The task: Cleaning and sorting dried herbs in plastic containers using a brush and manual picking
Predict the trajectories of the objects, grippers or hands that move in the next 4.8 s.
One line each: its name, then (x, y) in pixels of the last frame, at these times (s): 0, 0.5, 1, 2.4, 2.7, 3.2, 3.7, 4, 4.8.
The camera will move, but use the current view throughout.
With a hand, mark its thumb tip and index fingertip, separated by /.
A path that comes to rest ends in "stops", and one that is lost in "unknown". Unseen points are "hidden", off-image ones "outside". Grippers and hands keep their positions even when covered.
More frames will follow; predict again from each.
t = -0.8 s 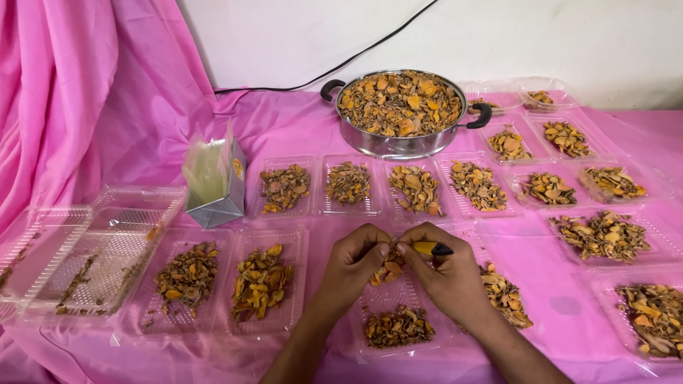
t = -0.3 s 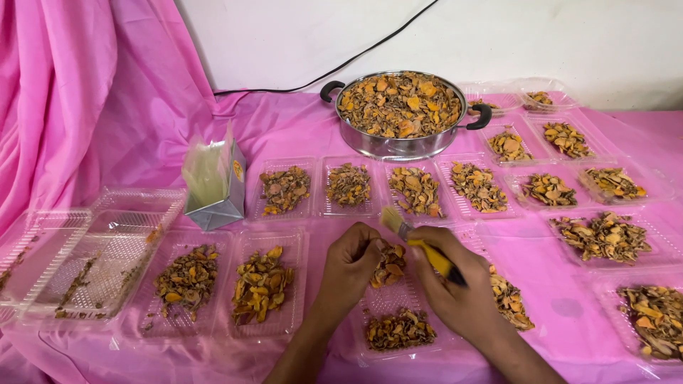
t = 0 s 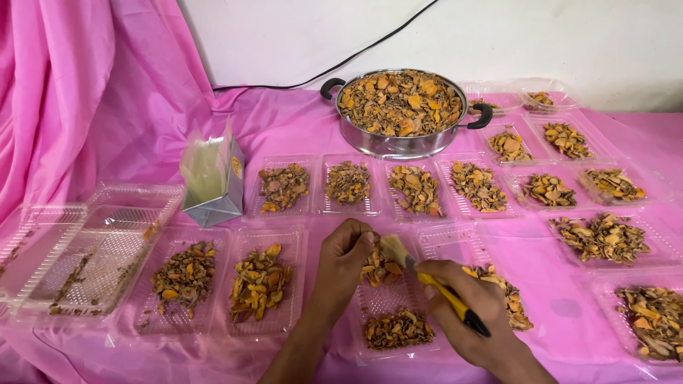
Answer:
paintbrush with yellow and black handle: (433, 284) (445, 284) (429, 276) (448, 265) (453, 271) (445, 259) (462, 271) (462, 282) (435, 288)
small dried herb slice: hidden hidden hidden (415, 290) (411, 287) (408, 270) (396, 256) (391, 252) hidden
left hand: (371, 235)/(376, 244) (372, 238)/(373, 244) (372, 246)/(372, 250) (401, 298)/(411, 296) (397, 293)/(409, 291) (401, 282)/(408, 276) (391, 268)/(393, 270) (386, 263)/(383, 267) (390, 262)/(388, 268)
right hand: (430, 288)/(418, 268) (443, 288)/(432, 270) (436, 319)/(421, 326) (427, 290)/(421, 287) (434, 306)/(432, 307) (410, 278)/(411, 276) (471, 276)/(454, 249) (471, 290)/(453, 268) (443, 293)/(425, 282)

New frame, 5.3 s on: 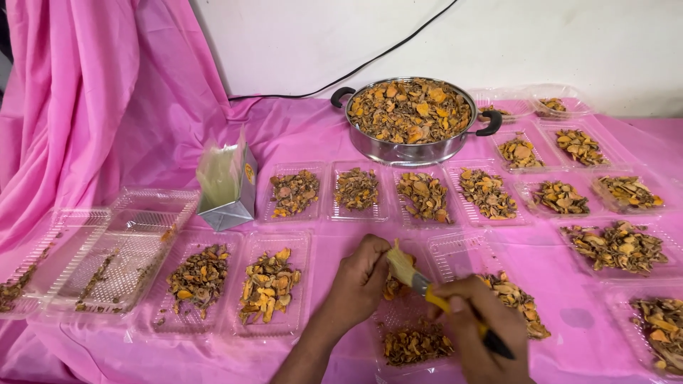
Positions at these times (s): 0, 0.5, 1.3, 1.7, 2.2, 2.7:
paintbrush with yellow and black handle: (444, 302) (456, 285) (466, 296) (467, 268) (444, 266) (459, 270)
small dried herb slice: hidden (395, 250) (397, 251) (402, 255) (407, 266) (395, 264)
left hand: (389, 259)/(393, 261) (388, 257)/(391, 259) (391, 259)/(394, 262) (393, 263)/(400, 262) (402, 270)/(408, 271) (396, 271)/(392, 281)
right hand: (459, 299)/(436, 297) (464, 293)/(446, 295) (484, 288)/(461, 290) (471, 270)/(446, 259) (411, 281)/(412, 271) (423, 291)/(426, 289)

